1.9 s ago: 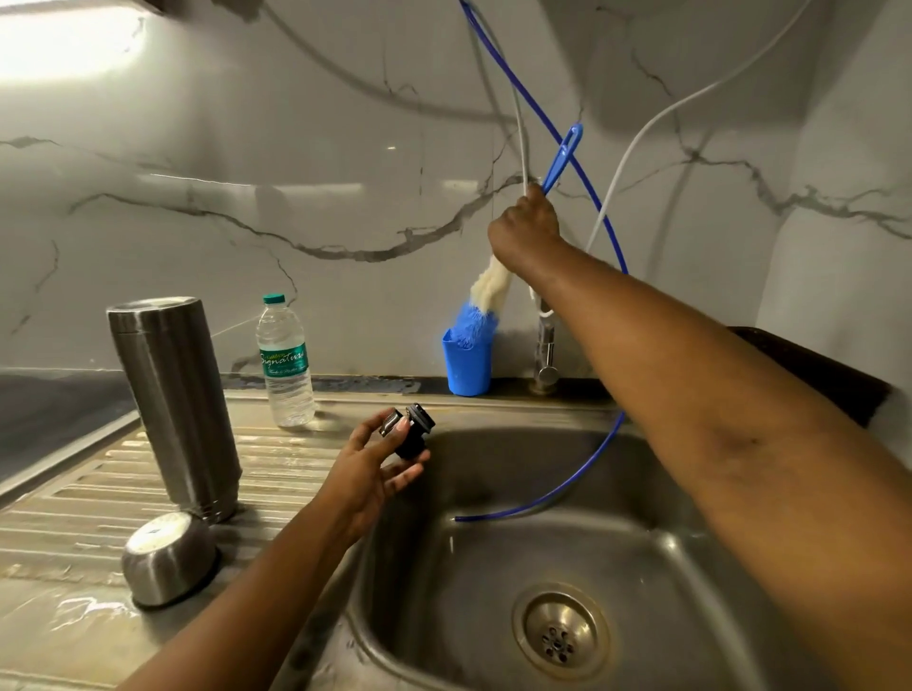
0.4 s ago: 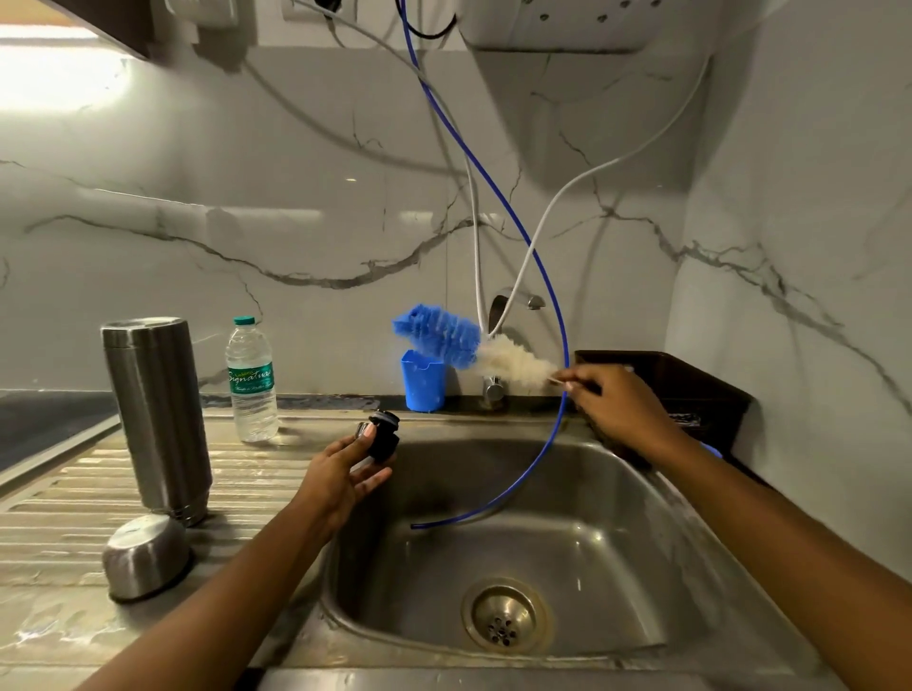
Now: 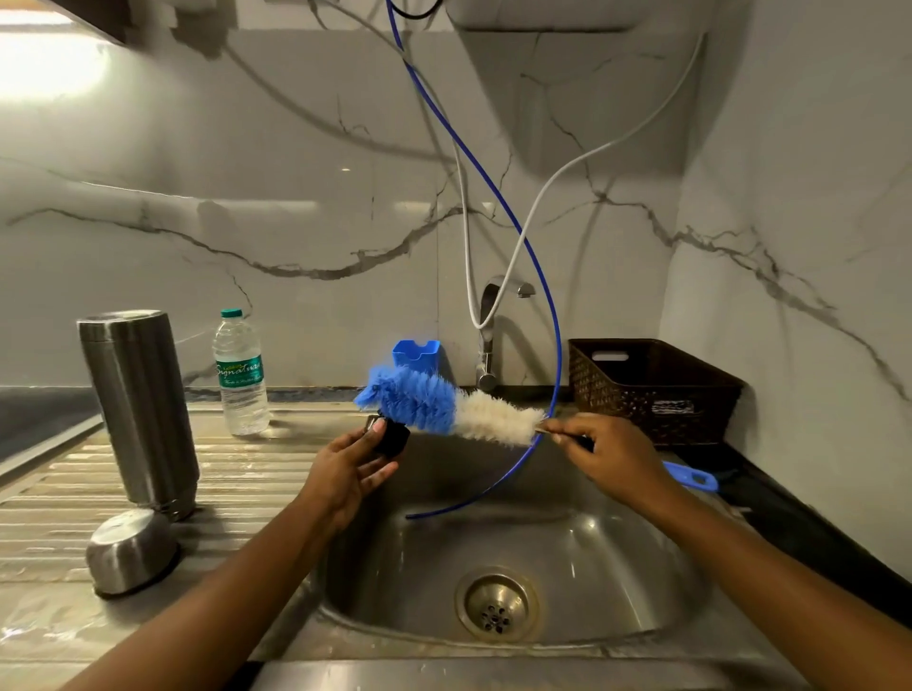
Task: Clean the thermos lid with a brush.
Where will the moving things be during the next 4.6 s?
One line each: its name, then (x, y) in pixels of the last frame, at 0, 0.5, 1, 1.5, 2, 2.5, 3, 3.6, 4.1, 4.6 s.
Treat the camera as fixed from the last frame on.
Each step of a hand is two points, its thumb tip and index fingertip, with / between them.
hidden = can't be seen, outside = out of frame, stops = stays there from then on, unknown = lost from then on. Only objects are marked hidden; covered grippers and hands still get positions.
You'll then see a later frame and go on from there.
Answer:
black thermos stopper lid: (388, 437) (381, 430) (393, 431) (388, 424) (382, 419) (396, 421) (406, 419) (395, 414) (398, 432) (392, 412)
blue and white bottle brush: (524, 426) (548, 429) (549, 431) (548, 431) (572, 423) (557, 428) (565, 430) (571, 430) (553, 433) (565, 430)
left hand: (380, 427)/(387, 424) (370, 413)/(381, 414) (377, 418)/(396, 416) (369, 407)/(396, 406) (366, 406)/(391, 410) (387, 401)/(402, 407) (391, 420)/(411, 408) (380, 405)/(406, 405) (382, 410)/(407, 410) (368, 398)/(404, 406)
right hand: (555, 437)/(538, 420) (579, 443)/(563, 417) (577, 443)/(564, 420) (577, 442)/(564, 423) (596, 435)/(584, 417) (581, 437)/(569, 417) (588, 441)/(575, 424) (595, 441)/(582, 422) (580, 444)/(566, 426) (588, 440)/(575, 423)

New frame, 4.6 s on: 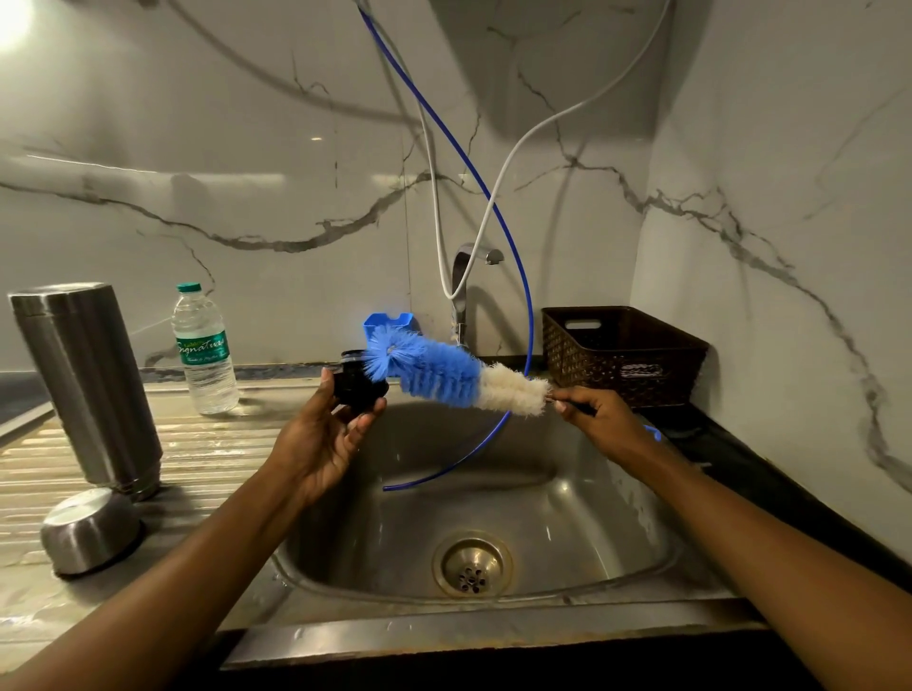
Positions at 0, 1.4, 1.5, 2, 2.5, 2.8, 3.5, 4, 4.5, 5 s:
left hand: (332, 368)/(370, 375) (349, 382)/(377, 369) (352, 382)/(379, 369) (353, 375)/(377, 368) (352, 369)/(381, 365) (328, 376)/(374, 364) (324, 369)/(360, 368) (338, 373)/(369, 373) (332, 378)/(341, 377) (335, 382)/(332, 367)

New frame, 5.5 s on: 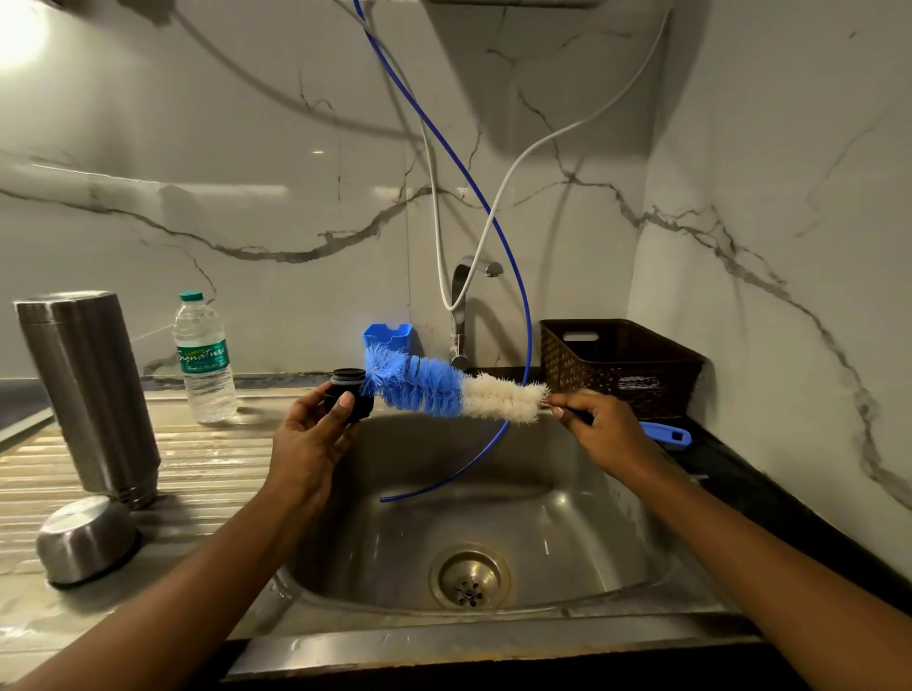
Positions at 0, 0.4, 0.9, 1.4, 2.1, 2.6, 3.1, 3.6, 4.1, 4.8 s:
black thermos stopper lid: (349, 395) (354, 396) (350, 393) (353, 391) (356, 389) (356, 395) (358, 399) (355, 397) (360, 399) (365, 408)
left hand: (342, 398)/(336, 382) (329, 390)/(341, 384) (330, 392)/(345, 381) (337, 390)/(354, 386) (341, 392)/(357, 384) (350, 401)/(359, 387) (349, 400)/(359, 390) (327, 392)/(345, 388) (341, 394)/(358, 395) (357, 404)/(372, 396)

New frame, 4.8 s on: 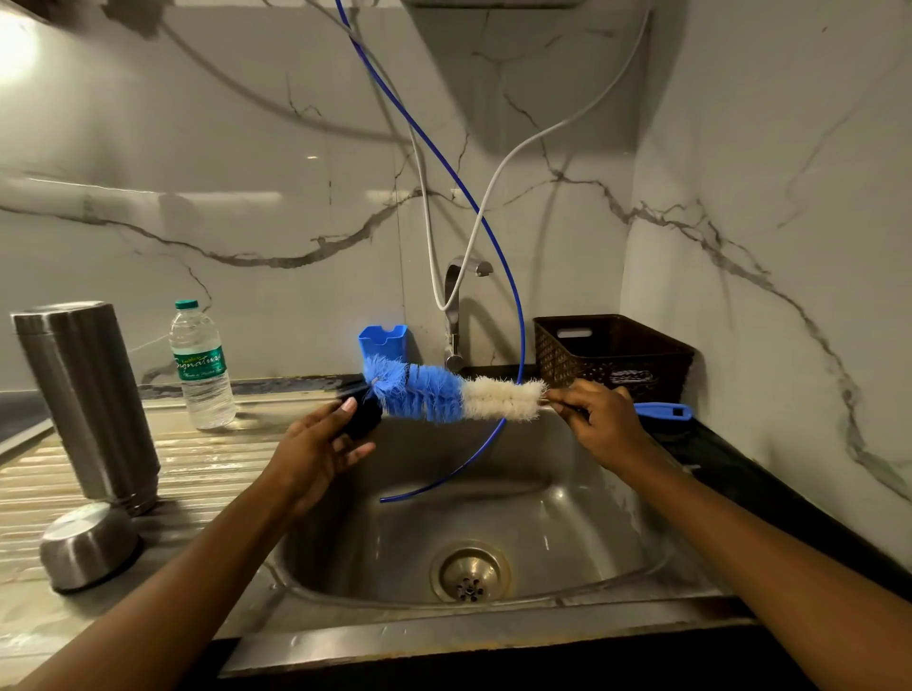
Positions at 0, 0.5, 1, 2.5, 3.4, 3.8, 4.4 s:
black thermos stopper lid: (359, 409) (370, 418) (364, 409) (341, 389) (364, 408) (363, 400) (346, 382)
blue and white bottle brush: (529, 399) (534, 391) (537, 381) (525, 406) (522, 400) (515, 401) (525, 403)
left hand: (351, 405)/(366, 397) (362, 412)/(374, 406) (353, 407)/(360, 394) (338, 406)/(335, 399) (347, 397)/(359, 395) (347, 393)/(367, 387) (338, 400)/(329, 381)

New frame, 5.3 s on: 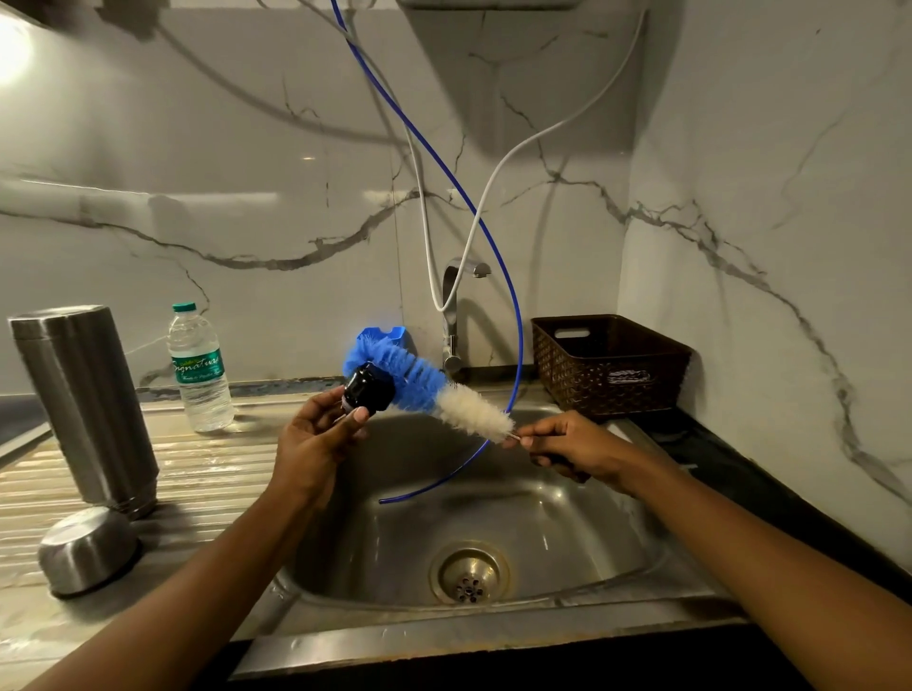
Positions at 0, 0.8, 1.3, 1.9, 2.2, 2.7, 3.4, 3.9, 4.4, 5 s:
black thermos stopper lid: (368, 389) (374, 402) (373, 420) (359, 399) (357, 400) (378, 401) (360, 394) (351, 385) (354, 390) (410, 417)
blue and white bottle brush: (499, 426) (527, 420) (524, 416) (504, 409) (504, 411) (497, 410) (504, 411) (484, 438) (478, 433) (474, 368)
left hand: (357, 413)/(346, 389) (348, 403)/(367, 402) (353, 409)/(369, 410) (336, 399)/(354, 394) (336, 400)/(352, 394) (353, 406)/(364, 393) (337, 401)/(339, 384) (334, 401)/(327, 381) (341, 408)/(335, 386) (384, 421)/(402, 408)
right hand: (524, 439)/(505, 440) (550, 432)/(532, 426) (551, 425)/(533, 408) (527, 422)/(513, 406) (528, 424)/(513, 405) (523, 426)/(507, 408) (527, 423)/(511, 413) (512, 452)/(490, 463) (505, 448)/(481, 463) (465, 405)/(462, 403)

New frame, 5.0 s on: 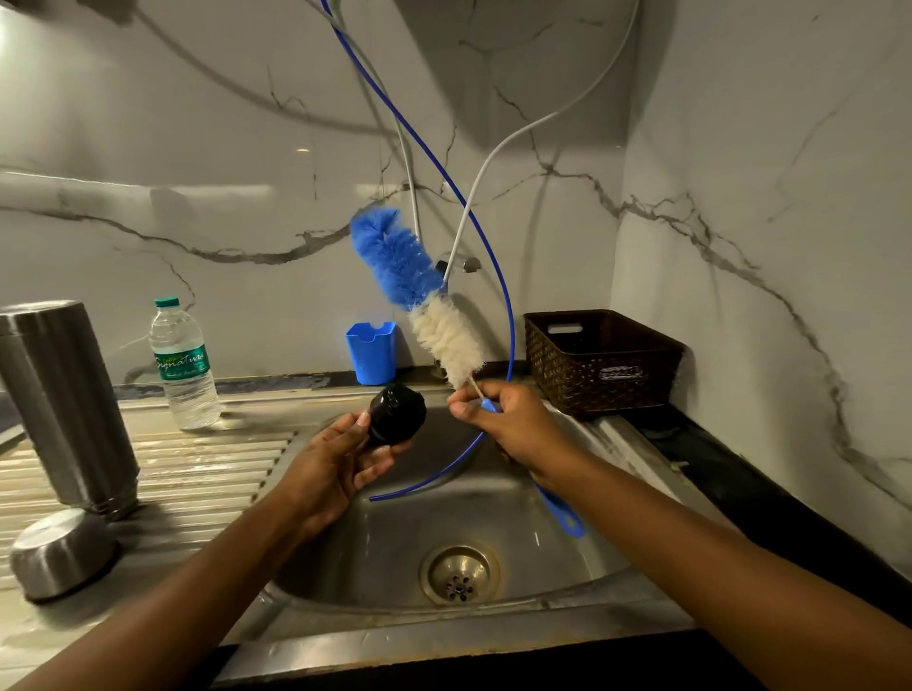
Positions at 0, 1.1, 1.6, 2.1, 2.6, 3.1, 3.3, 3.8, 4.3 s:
black thermos stopper lid: (396, 415) (410, 434) (380, 433) (323, 409) (330, 414) (330, 412) (329, 412) (328, 414) (341, 429)
blue and white bottle brush: (462, 365) (434, 374) (432, 368) (403, 280) (381, 288) (404, 274) (407, 294) (490, 386) (476, 411)
left hand: (369, 419)/(389, 405) (412, 446)/(413, 418) (391, 446)/(382, 425) (340, 423)/(318, 395) (343, 426)/(320, 397) (345, 425)/(321, 399) (343, 424)/(319, 400) (348, 420)/(326, 401) (363, 428)/(347, 411)
right hand: (452, 403)/(449, 401) (429, 403)/(433, 427) (434, 383)/(438, 398) (433, 276)/(430, 259) (386, 271)/(389, 264) (429, 271)/(432, 255) (436, 290)/(436, 272) (518, 392)/(503, 386) (505, 417)/(485, 404)

